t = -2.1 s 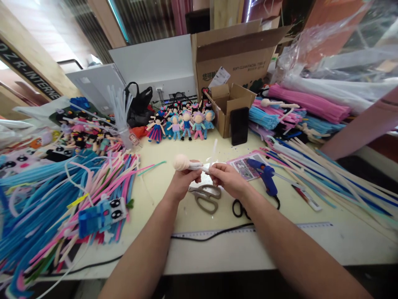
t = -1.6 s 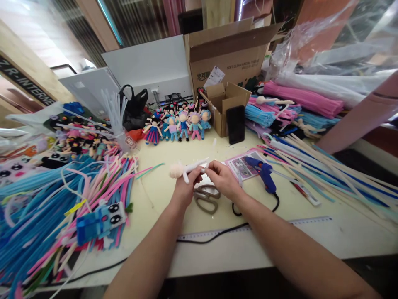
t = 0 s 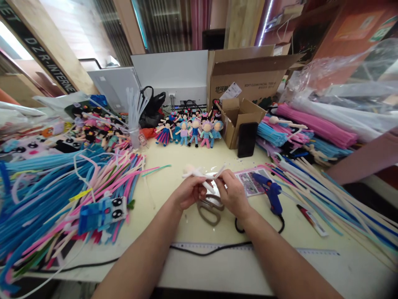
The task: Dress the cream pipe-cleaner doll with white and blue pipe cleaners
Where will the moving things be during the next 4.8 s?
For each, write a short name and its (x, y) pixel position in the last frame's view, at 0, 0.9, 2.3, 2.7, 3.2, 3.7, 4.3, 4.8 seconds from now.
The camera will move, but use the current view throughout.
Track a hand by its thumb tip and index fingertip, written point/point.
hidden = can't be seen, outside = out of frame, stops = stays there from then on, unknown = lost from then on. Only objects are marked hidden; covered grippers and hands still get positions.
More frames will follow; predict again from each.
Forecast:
left hand: (207, 178)/(210, 183) (210, 180)/(210, 178) (206, 177)/(206, 175) (208, 173)/(204, 177) (208, 175)/(208, 176) (213, 179)/(212, 180) (204, 170)/(210, 180) (207, 179)/(209, 179)

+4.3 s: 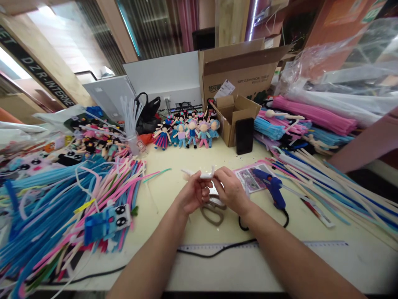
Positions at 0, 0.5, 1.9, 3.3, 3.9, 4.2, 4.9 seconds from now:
cream and white pipe-cleaner doll: (198, 175) (195, 172) (192, 176) (197, 174) (195, 174) (193, 173) (190, 172)
left hand: (202, 170)/(209, 180) (207, 179)/(209, 179) (206, 173)/(206, 180) (202, 172)/(217, 187) (204, 176)/(207, 177) (206, 178)/(207, 175) (206, 179)/(207, 177)

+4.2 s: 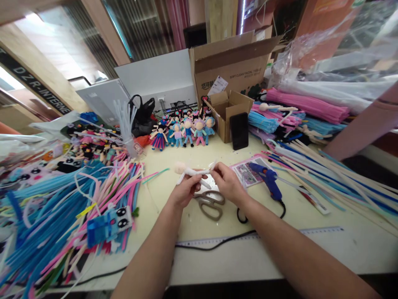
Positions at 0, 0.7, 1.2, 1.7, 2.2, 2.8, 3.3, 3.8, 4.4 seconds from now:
left hand: (202, 175)/(203, 172) (202, 177)/(203, 174) (200, 169)/(202, 179) (203, 173)/(203, 177) (203, 175)/(204, 178) (193, 167)/(210, 177) (199, 174)/(204, 172) (200, 178)/(203, 174) (203, 171)/(201, 179)

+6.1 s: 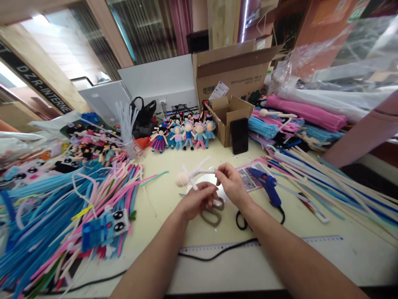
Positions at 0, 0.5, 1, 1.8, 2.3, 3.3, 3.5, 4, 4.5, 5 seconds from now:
cream and white pipe-cleaner doll: (193, 174) (190, 177) (188, 176) (190, 175) (185, 175) (191, 171) (192, 174) (184, 176) stops
left hand: (215, 185)/(216, 190) (202, 175)/(204, 179) (204, 177)/(203, 178) (195, 177)/(204, 174) (202, 178)/(201, 178) (202, 174)/(198, 189) (202, 175)/(206, 184) (203, 177)/(203, 177) stops
right hand: (215, 172)/(217, 175) (211, 179)/(209, 183) (209, 179)/(209, 182) (212, 177)/(213, 179) (208, 178)/(210, 181) (213, 176)/(213, 177) (213, 179)/(210, 182) (209, 180)/(207, 183) stops

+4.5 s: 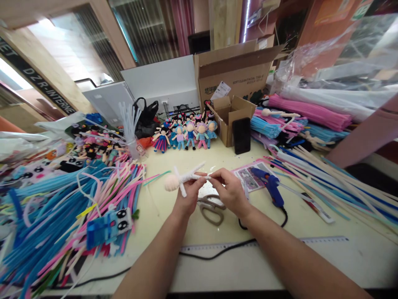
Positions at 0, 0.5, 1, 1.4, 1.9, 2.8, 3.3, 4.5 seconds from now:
cream and white pipe-cleaner doll: (183, 179) (186, 179) (185, 179) (185, 180) (181, 177) (175, 176) (173, 173) (177, 174)
blue hot glue gun: (271, 181) (271, 181) (271, 181) (271, 181) (271, 181) (254, 171) (242, 164) (235, 171)
left hand: (205, 178)/(205, 176) (206, 177)/(207, 177) (206, 178)/(206, 177) (207, 179)/(207, 178) (202, 176)/(202, 174) (196, 174)/(196, 171) (194, 173)/(193, 171) (199, 175)/(199, 173)

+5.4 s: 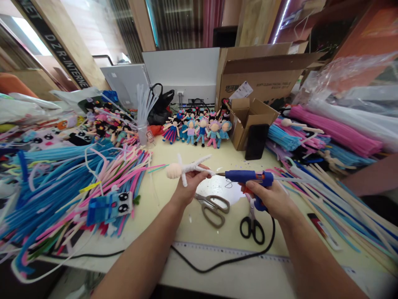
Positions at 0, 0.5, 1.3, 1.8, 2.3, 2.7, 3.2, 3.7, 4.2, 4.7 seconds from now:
blue hot glue gun: (252, 178) (253, 177) (251, 178) (251, 178) (250, 180) (248, 184) (249, 183) (249, 183) (282, 186) (279, 192)
right hand: (246, 182)/(241, 187) (245, 181)/(240, 187) (243, 181)/(246, 193) (243, 181)/(244, 191) (241, 184)/(240, 187) (238, 188)/(243, 190) (239, 187)/(245, 191) (239, 188)/(243, 187) (271, 186)/(274, 185) (282, 210)/(287, 217)

